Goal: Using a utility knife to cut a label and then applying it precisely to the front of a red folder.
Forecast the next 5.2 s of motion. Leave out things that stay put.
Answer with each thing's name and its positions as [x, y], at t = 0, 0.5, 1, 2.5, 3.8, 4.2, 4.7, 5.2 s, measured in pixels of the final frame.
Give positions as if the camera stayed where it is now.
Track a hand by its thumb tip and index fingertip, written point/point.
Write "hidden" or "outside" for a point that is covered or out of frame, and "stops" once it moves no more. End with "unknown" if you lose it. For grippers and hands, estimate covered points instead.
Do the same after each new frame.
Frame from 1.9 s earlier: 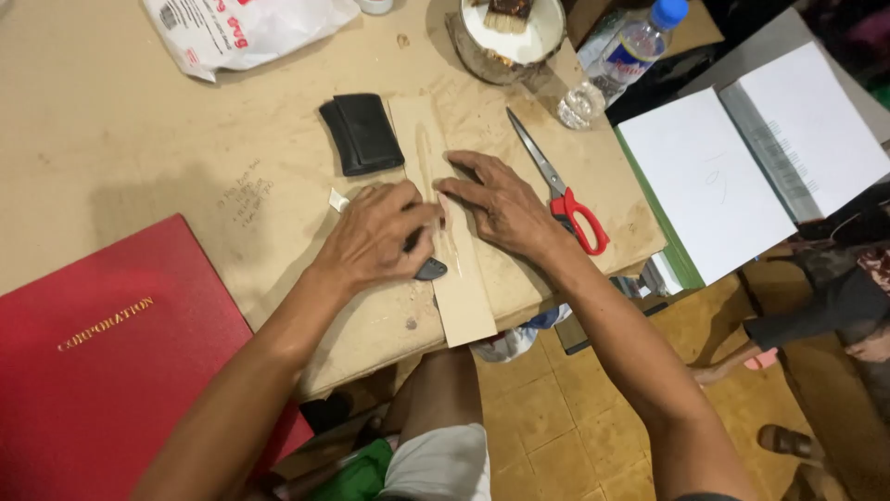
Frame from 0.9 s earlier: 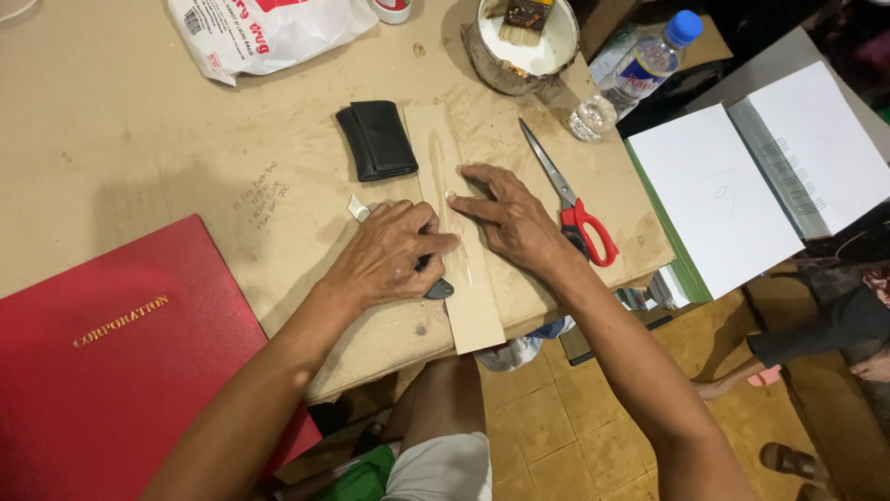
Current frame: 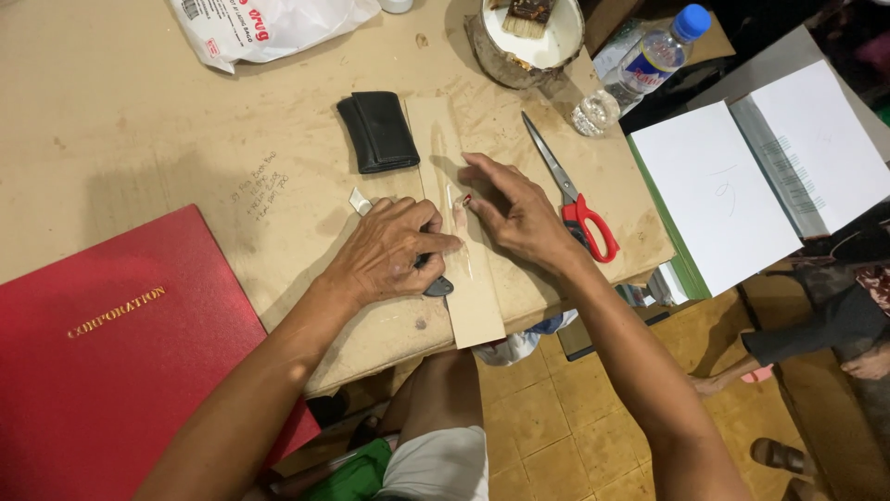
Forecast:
small red label strip: [459, 217] [458, 217] [480, 204] [626, 382] [533, 387] [540, 399] [569, 397] [578, 415]
long cardboard strip: [455, 221] [455, 221] [455, 221] [364, 316] [383, 337] [389, 339] [389, 333] [425, 356]
gray utility knife: [414, 264] [414, 264] [414, 264] [414, 264] [414, 264] [334, 134] [310, 109] [310, 109]
left hand: [435, 256]/[450, 253] [434, 255]/[451, 252] [435, 259]/[444, 257] [343, 314]/[417, 277] [402, 381]/[376, 307] [319, 163]/[309, 167] [469, 448]/[443, 355] [412, 497]/[460, 403]
right hand: [468, 210]/[458, 159] [464, 204]/[456, 165] [491, 200]/[491, 169] [645, 388]/[666, 337] [545, 388]/[558, 338] [550, 400]/[563, 358] [585, 407]/[600, 361] [608, 418]/[621, 371]

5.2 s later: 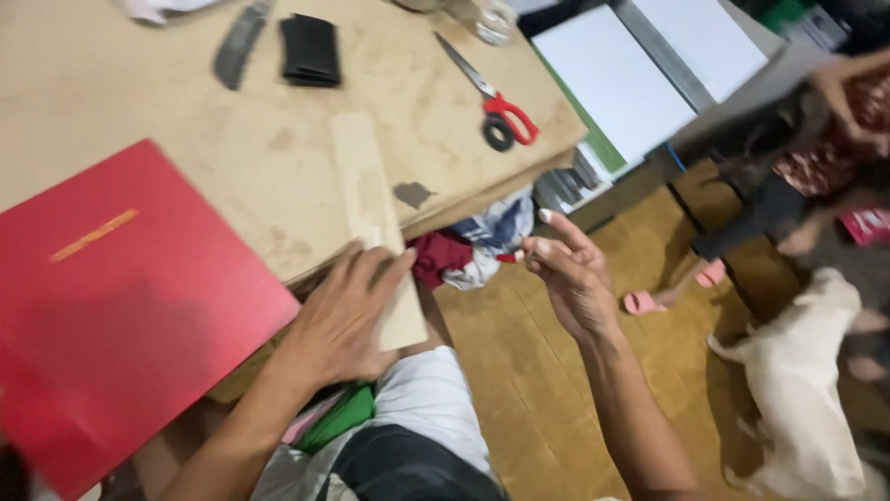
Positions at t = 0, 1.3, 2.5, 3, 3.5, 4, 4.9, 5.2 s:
small red label strip: [517, 256] [442, 253] [426, 255] [423, 259] [415, 281] [384, 254] [365, 217] [365, 212]
long cardboard strip: [375, 230] [359, 162] [359, 162] [359, 162] [359, 162] [359, 162] [354, 157] [353, 157]
left hand: [390, 354]/[411, 255] [430, 268]/[430, 261] [389, 260]/[406, 249] [409, 257]/[413, 250] [409, 277]/[419, 295] [395, 279]/[404, 279] [375, 238]/[373, 219] [374, 228]/[369, 227]
right hand: [539, 246]/[545, 212] [461, 234]/[467, 194] [458, 246]/[459, 192] [454, 276]/[465, 209] [425, 259]/[438, 198] [377, 229]/[377, 183] [362, 199]/[360, 152] [366, 192]/[357, 148]

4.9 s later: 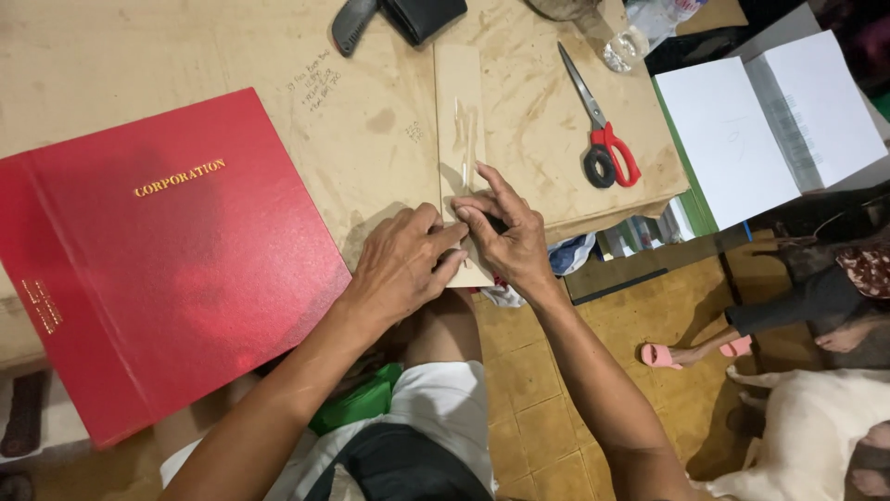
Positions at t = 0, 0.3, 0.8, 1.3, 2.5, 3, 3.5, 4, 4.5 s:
left hand: [461, 253]/[462, 232] [466, 245]/[457, 240] [462, 247]/[459, 224] [465, 254]/[456, 213] [461, 293]/[457, 215] [455, 296]/[455, 214] [456, 296]/[457, 214] [463, 250]/[455, 214] [462, 254]/[449, 194]
right hand: [459, 210]/[472, 163] [464, 203]/[470, 157] [492, 178]/[471, 162] [499, 182]/[462, 182] [503, 267]/[469, 261] [493, 251]/[458, 235] [511, 250]/[472, 236] [519, 256]/[484, 245] [488, 216]/[456, 209]

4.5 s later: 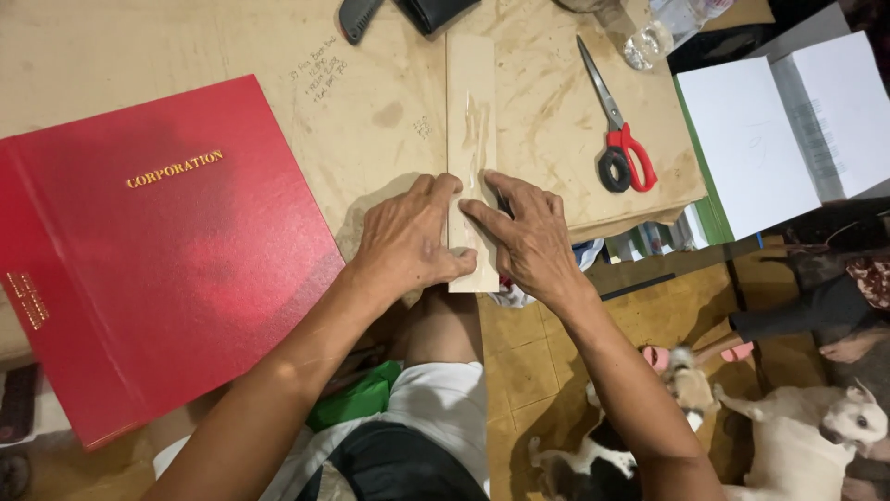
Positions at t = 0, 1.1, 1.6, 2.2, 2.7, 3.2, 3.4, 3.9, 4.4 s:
right hand: [497, 217]/[464, 208] [510, 229]/[474, 229] [504, 190]/[475, 171] [514, 201]/[475, 196] [492, 133]/[461, 119] [517, 185]/[480, 185] [515, 238]/[475, 238] [508, 197]/[484, 165] [516, 213]/[487, 183]

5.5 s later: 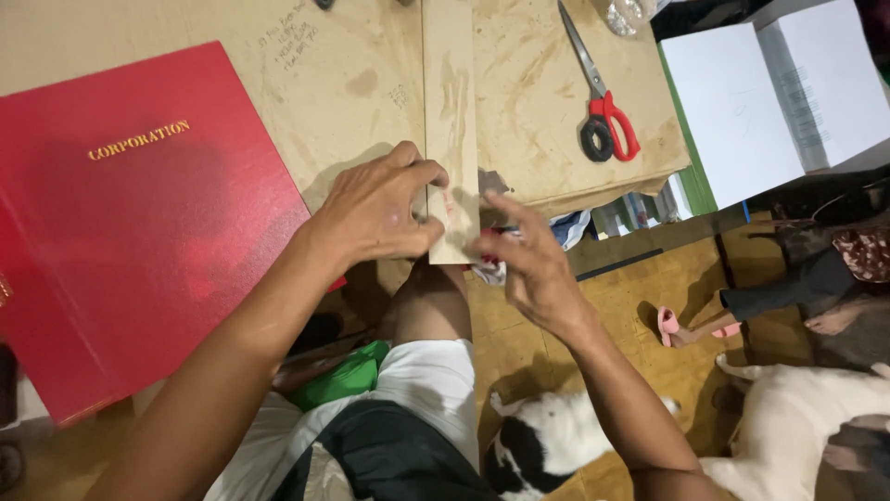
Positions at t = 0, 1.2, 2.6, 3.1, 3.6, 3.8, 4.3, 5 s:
small red label strip: [449, 206] hidden [271, 276] [152, 198] [123, 147] [124, 148] [120, 148] [110, 146]
red folder with gold lettering: [136, 230] [136, 230] [136, 230] [113, 223] [141, 216] [139, 214] [129, 213] [129, 213]
left hand: [432, 225]/[440, 184] [433, 287]/[449, 255] [224, 284]/[224, 268] [173, 291]/[172, 263] [172, 227]/[130, 210] [173, 217]/[131, 200] [169, 207]/[116, 190] [137, 201]/[103, 192]
right hand: [507, 239]/[468, 246] [491, 276]/[524, 223] [292, 266]/[295, 203] [134, 176]/[136, 141] [99, 143]/[88, 104] [110, 140]/[94, 102] [104, 129]/[100, 98] [105, 140]/[96, 100]

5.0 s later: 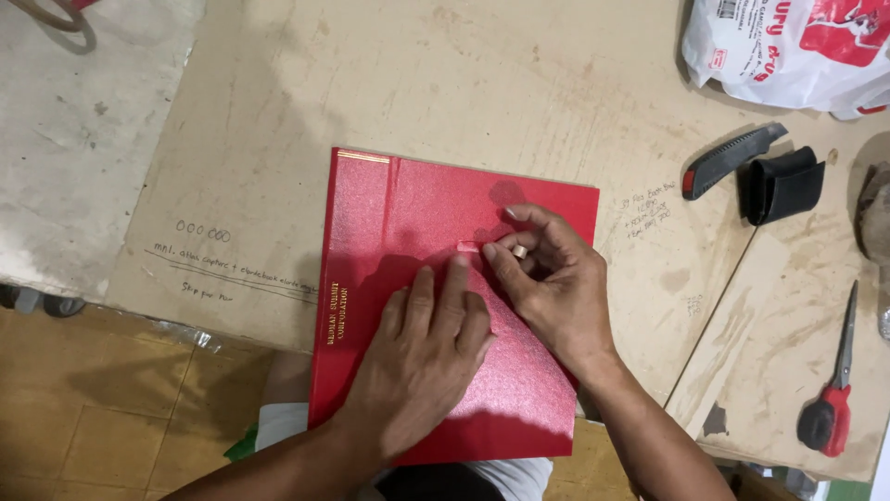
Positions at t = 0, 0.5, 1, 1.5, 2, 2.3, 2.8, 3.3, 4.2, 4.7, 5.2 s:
left hand: [487, 323]/[468, 302] [497, 323]/[469, 289] [499, 325]/[475, 285] [499, 324]/[472, 281] [498, 326]/[473, 281] [499, 324]/[474, 280] [497, 322]/[472, 285] [497, 321]/[470, 281] [484, 312]/[456, 272] [482, 320]/[489, 279] [479, 310]/[458, 260]
right hand: [488, 249]/[503, 213] [489, 250]/[503, 214] [505, 252]/[519, 214] [504, 250]/[518, 216] [511, 249]/[525, 216] [511, 249]/[526, 218] [516, 248]/[532, 217] [528, 250]/[542, 217] stops

